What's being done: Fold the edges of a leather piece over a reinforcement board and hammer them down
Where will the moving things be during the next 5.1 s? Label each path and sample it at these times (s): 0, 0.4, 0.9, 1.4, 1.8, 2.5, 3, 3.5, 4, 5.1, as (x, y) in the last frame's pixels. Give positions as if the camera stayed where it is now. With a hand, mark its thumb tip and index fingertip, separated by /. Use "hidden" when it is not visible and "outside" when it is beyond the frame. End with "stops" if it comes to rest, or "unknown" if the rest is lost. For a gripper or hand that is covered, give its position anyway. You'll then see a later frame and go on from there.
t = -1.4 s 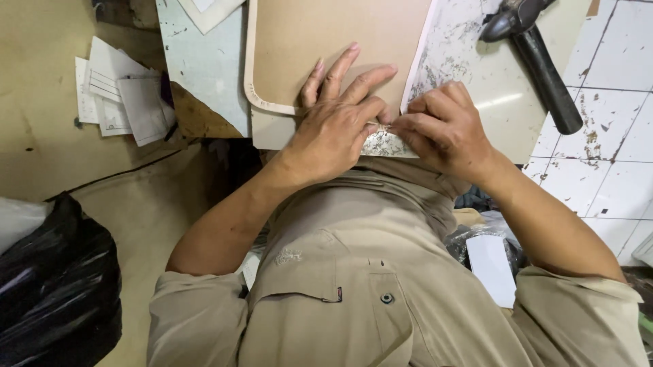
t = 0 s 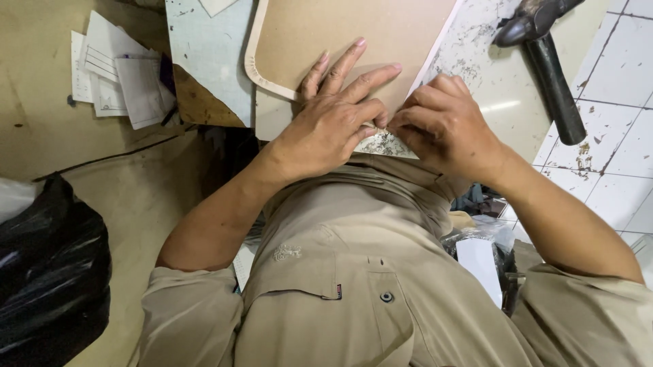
left hand: (371, 131)/(374, 131) (369, 128)/(372, 121) (375, 131)/(377, 132) (372, 128)/(381, 111) (378, 129)/(379, 129) (377, 128)/(385, 105) (378, 124)/(372, 125) (378, 125)/(372, 125) (377, 130)/(380, 116) (382, 130)/(376, 118)
right hand: (392, 129)/(394, 127) (387, 138)/(386, 128) (394, 129)/(389, 124) (394, 123)/(395, 127) (399, 128)/(390, 118) (395, 127)/(402, 128) (402, 120)/(394, 114) (400, 125)/(396, 119) (397, 131)/(390, 118) (404, 110)/(390, 114)

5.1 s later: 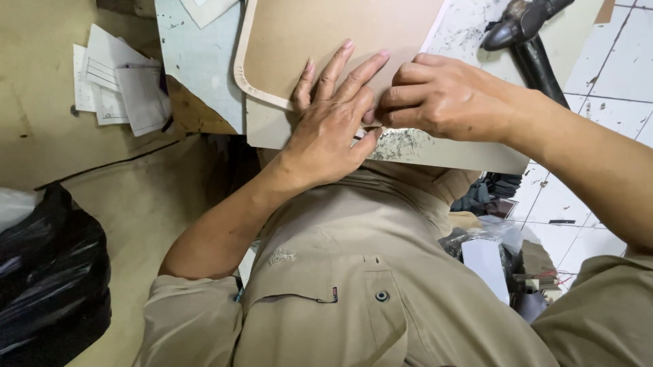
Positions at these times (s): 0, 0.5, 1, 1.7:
left hand: (374, 135)/(367, 124) (377, 132)/(366, 121) (372, 133)/(368, 121) (382, 123)/(365, 128)
right hand: (395, 116)/(381, 119) (385, 119)/(386, 116) (392, 113)/(387, 112) (518, 65)/(550, 45)

